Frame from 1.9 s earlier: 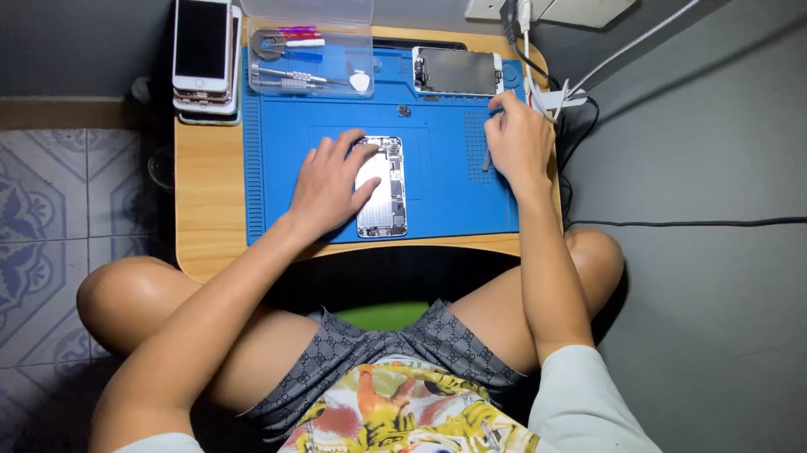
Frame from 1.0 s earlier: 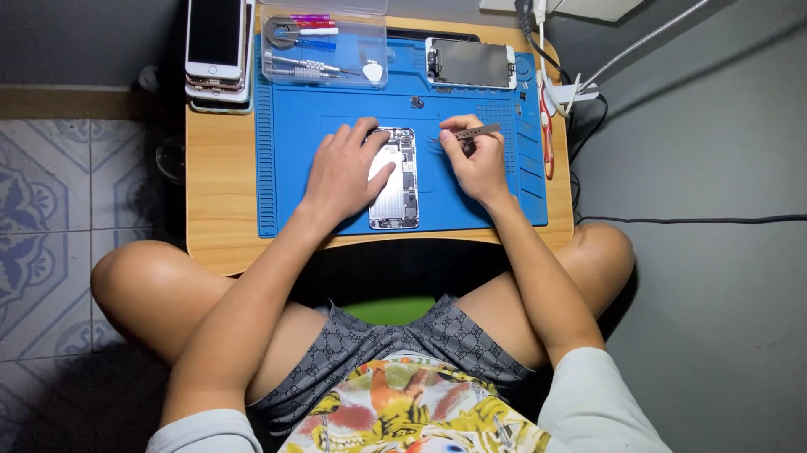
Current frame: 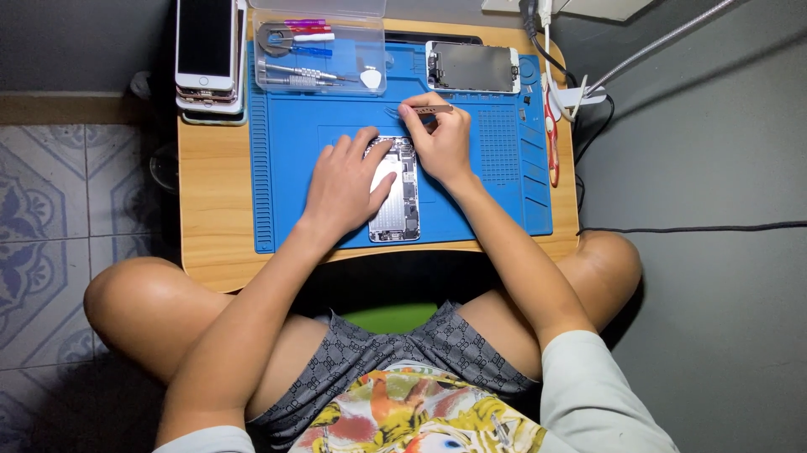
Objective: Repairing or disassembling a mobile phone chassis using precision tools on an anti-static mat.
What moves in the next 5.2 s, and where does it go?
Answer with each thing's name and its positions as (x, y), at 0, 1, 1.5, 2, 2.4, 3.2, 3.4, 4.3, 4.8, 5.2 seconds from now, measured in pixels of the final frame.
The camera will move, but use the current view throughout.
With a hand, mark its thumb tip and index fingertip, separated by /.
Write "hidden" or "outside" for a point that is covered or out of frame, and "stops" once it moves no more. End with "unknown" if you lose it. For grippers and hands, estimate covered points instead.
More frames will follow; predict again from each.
silver curved tweezers: (421, 111) (420, 108) (418, 108) (437, 122) (448, 150) (447, 149) (457, 151) (436, 174) stops
left hand: (392, 172)/(386, 144) (393, 169)/(387, 142) (393, 169)/(387, 142) (391, 157)/(381, 127) (396, 159)/(397, 150) (392, 160)/(393, 160) (390, 152)/(390, 152) stops
right hand: (402, 105)/(402, 107) (403, 104)/(402, 107) (402, 104)/(400, 108) (415, 112)/(414, 116) (427, 148)/(423, 153) (425, 147)/(423, 153) (436, 144)/(432, 143) (413, 166)/(410, 164) stops

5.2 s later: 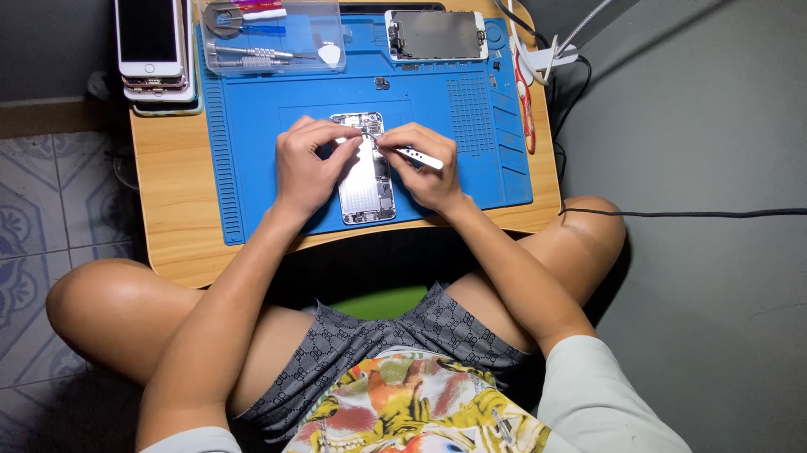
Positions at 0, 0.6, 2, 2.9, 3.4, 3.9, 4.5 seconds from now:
silver curved tweezers: (406, 151) (414, 133) (395, 121) (395, 123) (442, 87) (483, 109) (478, 102)
left hand: (356, 135)/(358, 133) (356, 134)/(356, 131) (364, 144)/(355, 129) (363, 145)/(356, 128) (360, 145)/(353, 124) (362, 148)/(357, 127) (364, 154)/(359, 131)
right hand: (380, 147)/(377, 145) (386, 133)/(381, 133) (380, 117)/(376, 119) (380, 119)/(376, 123) (442, 103)/(440, 67) (482, 103)/(482, 89) (477, 95)/(476, 88)

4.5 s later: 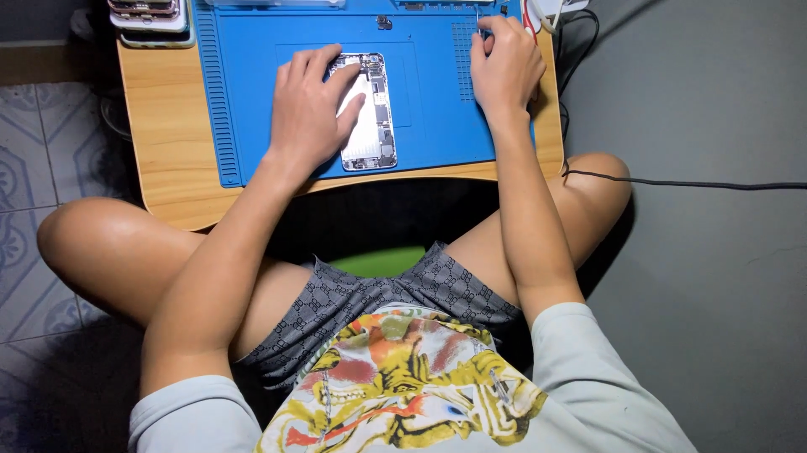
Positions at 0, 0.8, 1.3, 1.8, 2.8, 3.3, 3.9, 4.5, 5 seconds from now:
blue-handled small screwdriver: outside outside outside outside outside (411, 39) (369, 18) (366, 25) (364, 25)
left hand: (359, 93)/(354, 66) (357, 92)/(352, 66) (357, 94)/(349, 64) (361, 97)/(352, 64) (359, 94)/(349, 63) (358, 94)/(348, 60) (356, 92)/(347, 55) stops
right hand: (481, 35)/(481, 27) (486, 39)/(485, 32) (488, 37)/(487, 28) outside outside (410, 52)/(419, 11) (362, 37)/outside (361, 42)/outside (361, 42)/outside

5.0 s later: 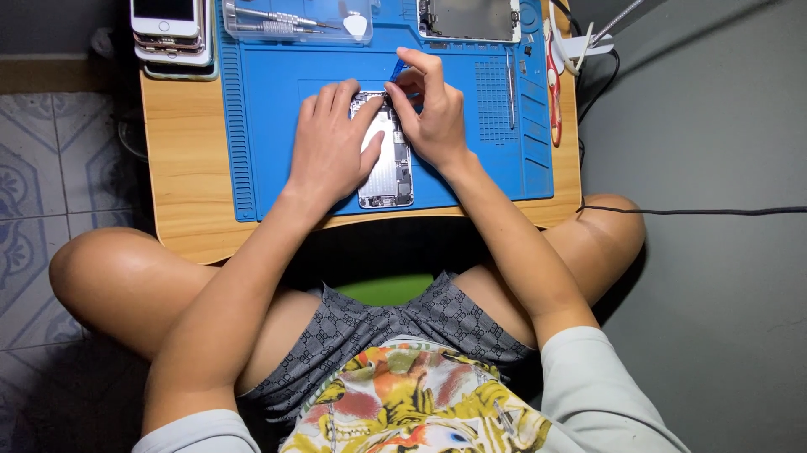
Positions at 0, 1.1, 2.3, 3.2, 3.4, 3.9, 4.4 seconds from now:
blue-handled small screwdriver: (396, 73) (390, 67) (395, 72) (393, 68) (393, 69) (391, 71) (420, 61)
right hand: (390, 85)/(402, 49) (385, 74)/(391, 47) (385, 72)/(391, 67) (388, 66)/(391, 54) (387, 68)/(389, 55) (386, 73)/(387, 56) (413, 60)/(429, 38)

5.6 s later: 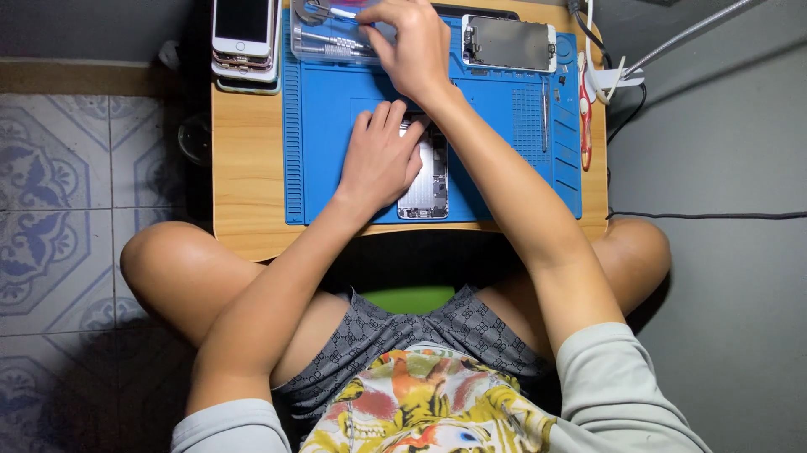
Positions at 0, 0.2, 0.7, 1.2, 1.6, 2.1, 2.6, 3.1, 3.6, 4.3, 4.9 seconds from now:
silver curved tweezers: (545, 115) (545, 115) (545, 115) (545, 115) (544, 109) (534, 106) (495, 113) (480, 92) (468, 92) (476, 118) (473, 118)
left hand: (415, 145)/(415, 122) (416, 143)/(411, 128) (416, 142)/(424, 107) (414, 146)/(421, 112) (413, 146)/(422, 115) (412, 146)/(420, 115) (413, 144)/(417, 113) (417, 143)/(416, 114) (417, 143)/(415, 116) (408, 132)/(410, 121) (413, 134)/(413, 135)
right hand: (363, 29)/(361, 18) (355, 29)/(354, 22) (439, 35)/(440, 32) (547, 93)/(556, 84) (542, 106)/(543, 87) (527, 101)/(531, 89) (474, 112)/(471, 111) (457, 86)/(453, 87) (448, 89)/(445, 87) (448, 120)/(442, 118) (446, 121)/(441, 122)

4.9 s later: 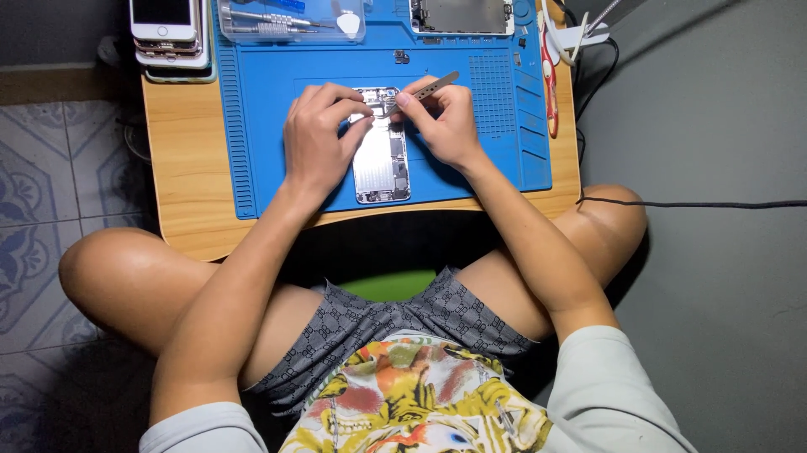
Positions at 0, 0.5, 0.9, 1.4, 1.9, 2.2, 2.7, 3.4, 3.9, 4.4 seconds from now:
silver curved tweezers: (421, 94) (411, 149) (412, 145) (413, 137) (419, 115) (420, 102) (418, 99) (420, 97) stops
left hand: (368, 117)/(368, 118) (365, 110)/(363, 108) (366, 112)/(364, 112) (368, 113)/(366, 112) (367, 114)/(366, 111) (373, 123)/(366, 91) (375, 122)/(368, 100) stops
right hand: (399, 100)/(395, 102) (392, 135)/(387, 130) (393, 132)/(386, 127) (391, 126)/(387, 123) (396, 116)/(394, 111) (402, 101)/(401, 97) stops

